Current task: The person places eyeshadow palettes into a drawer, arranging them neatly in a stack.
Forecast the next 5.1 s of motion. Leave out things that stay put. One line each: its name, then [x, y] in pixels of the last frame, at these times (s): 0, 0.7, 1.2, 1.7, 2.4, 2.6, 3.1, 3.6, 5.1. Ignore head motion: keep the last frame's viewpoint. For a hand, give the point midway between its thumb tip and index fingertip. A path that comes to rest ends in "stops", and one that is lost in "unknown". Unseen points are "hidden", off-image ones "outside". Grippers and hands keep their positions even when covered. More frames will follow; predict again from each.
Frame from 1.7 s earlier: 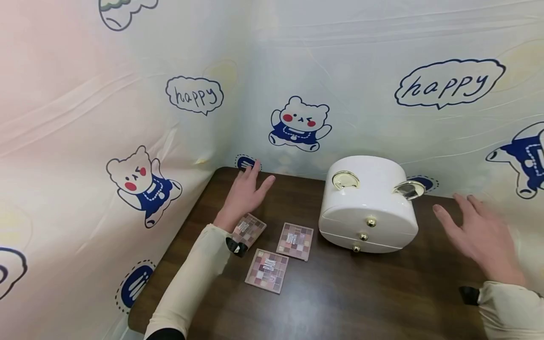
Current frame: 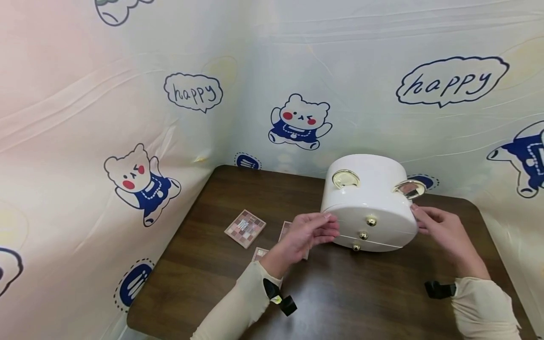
white top drawer with gold knob: [371, 220] [371, 220] [370, 220] [370, 218] [369, 223] [369, 224] [370, 232] [370, 237] [371, 242]
left hand: [327, 220] [352, 224] [361, 221] [365, 221] [363, 231] [363, 235] [363, 248] [363, 258] [358, 273]

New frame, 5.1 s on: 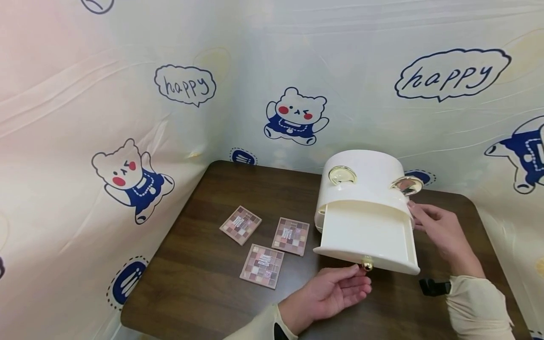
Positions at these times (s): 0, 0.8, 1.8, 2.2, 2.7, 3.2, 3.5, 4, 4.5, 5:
square pink eyeshadow palette: [262, 265] [262, 265] [262, 265] [265, 266] [265, 266] [268, 266] [269, 263] [271, 247] [276, 236] [291, 225]
left hand: [354, 271] [304, 267] [260, 266] [249, 265] [248, 265] [252, 264] [252, 260] [253, 243] [256, 232] [271, 220]

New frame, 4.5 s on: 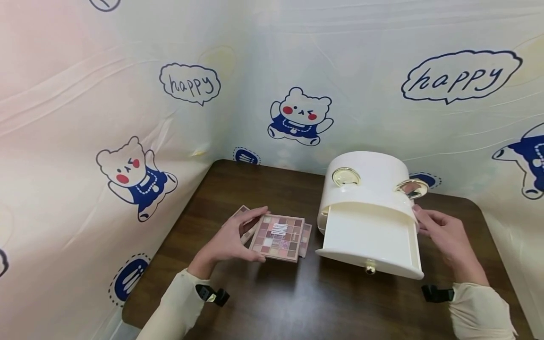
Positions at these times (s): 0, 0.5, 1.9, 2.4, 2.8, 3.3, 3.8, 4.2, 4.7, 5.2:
square pink eyeshadow palette: [278, 237] [293, 226] [356, 230] [370, 232] [373, 233] [369, 234] stops
left hand: [258, 232] [273, 221] [333, 222] [351, 226] [356, 231] [355, 228] [349, 218] [326, 207] [301, 211] [289, 221]

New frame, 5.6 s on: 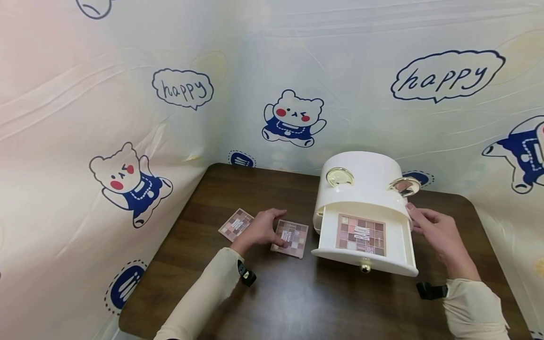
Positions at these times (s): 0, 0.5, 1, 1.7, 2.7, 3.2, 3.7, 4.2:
square pink eyeshadow palette: [290, 239] [290, 239] [290, 238] [288, 237] [277, 217] [281, 213] [294, 215] [309, 219]
left hand: [279, 228] [277, 234] [275, 237] [272, 234] [259, 215] [261, 211] [272, 213] [288, 214]

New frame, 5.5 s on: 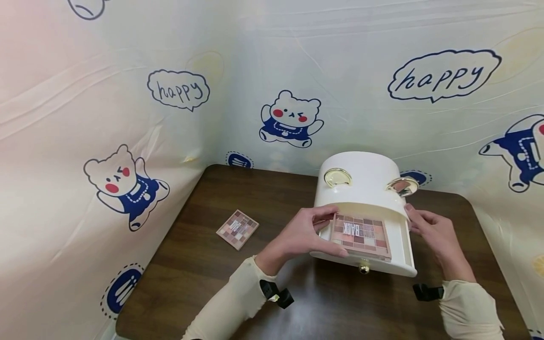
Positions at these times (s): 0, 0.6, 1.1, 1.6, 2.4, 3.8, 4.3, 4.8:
left hand: [335, 227] [346, 224] [347, 227] [345, 222] [295, 208] [229, 224] [225, 235] [223, 240]

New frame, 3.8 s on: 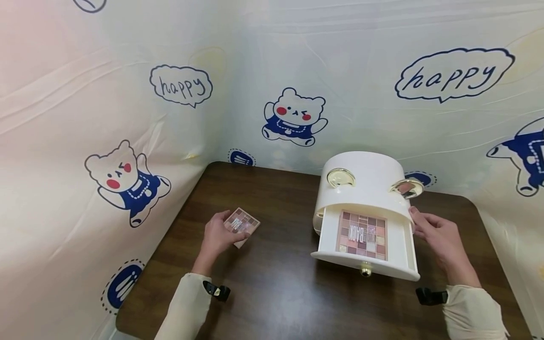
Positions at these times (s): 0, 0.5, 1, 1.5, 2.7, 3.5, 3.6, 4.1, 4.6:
square pink eyeshadow palette: [241, 226] [241, 226] [240, 227] [239, 224] [268, 210] [315, 223] [318, 225] [344, 231] [364, 234]
left hand: [230, 223] [226, 233] [223, 238] [221, 230] [242, 218] [283, 223] [288, 225] [311, 227] [329, 228]

